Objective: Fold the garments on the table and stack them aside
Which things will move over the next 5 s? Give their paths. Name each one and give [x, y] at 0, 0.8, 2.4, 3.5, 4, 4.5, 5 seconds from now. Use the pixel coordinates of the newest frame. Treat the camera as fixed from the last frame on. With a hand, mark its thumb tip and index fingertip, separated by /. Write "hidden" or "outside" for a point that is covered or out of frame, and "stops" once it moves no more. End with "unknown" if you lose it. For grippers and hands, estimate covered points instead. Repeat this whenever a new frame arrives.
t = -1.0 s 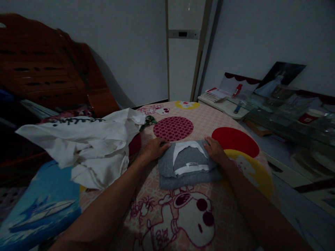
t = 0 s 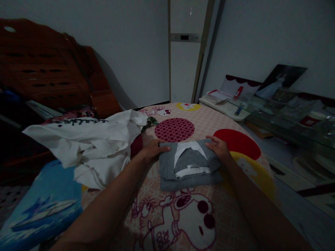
grey shirt with white collar: [189, 165] [189, 164] [189, 164] [229, 132] [229, 132] [229, 133] [237, 135]
right hand: [205, 144]/[206, 140] [204, 147]/[207, 144] [180, 147]/[185, 147] [236, 121]/[239, 123] [235, 122]/[238, 123] [235, 122]/[238, 121] [213, 127]/[213, 125]

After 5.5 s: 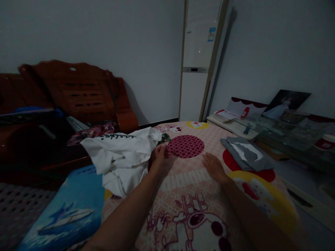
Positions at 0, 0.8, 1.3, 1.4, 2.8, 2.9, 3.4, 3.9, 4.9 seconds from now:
white shirt with black lettering: [125, 146] [132, 145] [150, 156] [151, 156] [153, 154] [170, 149] [189, 152] [189, 151] [182, 158]
left hand: [167, 144]/[168, 147] [165, 143]/[178, 149] [202, 169]/[213, 191] [202, 168]/[216, 192] [183, 159]/[188, 155] [180, 157]/[186, 149] [176, 164]/[183, 148] [172, 156]/[176, 150] [176, 147]/[177, 149]
right hand: [203, 161]/[202, 157] [202, 161]/[200, 154] [192, 170]/[187, 156] [192, 170]/[187, 156] [196, 160]/[194, 159] [212, 152]/[209, 151] unknown

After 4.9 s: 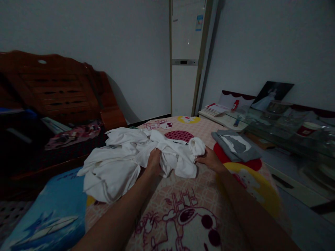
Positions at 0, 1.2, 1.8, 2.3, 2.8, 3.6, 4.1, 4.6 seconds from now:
white shirt with black lettering: [174, 154] [185, 152] [184, 154] [184, 153] [193, 179] [192, 181] stops
left hand: [164, 144]/[166, 145] [155, 146]/[157, 142] [174, 162]/[174, 149] [176, 160]/[177, 160] unknown
right hand: [196, 160]/[196, 146] [216, 143]/[215, 142] [203, 159]/[201, 143] [207, 151]/[204, 146] [210, 149]/[210, 144] [205, 153]/[204, 148] stops

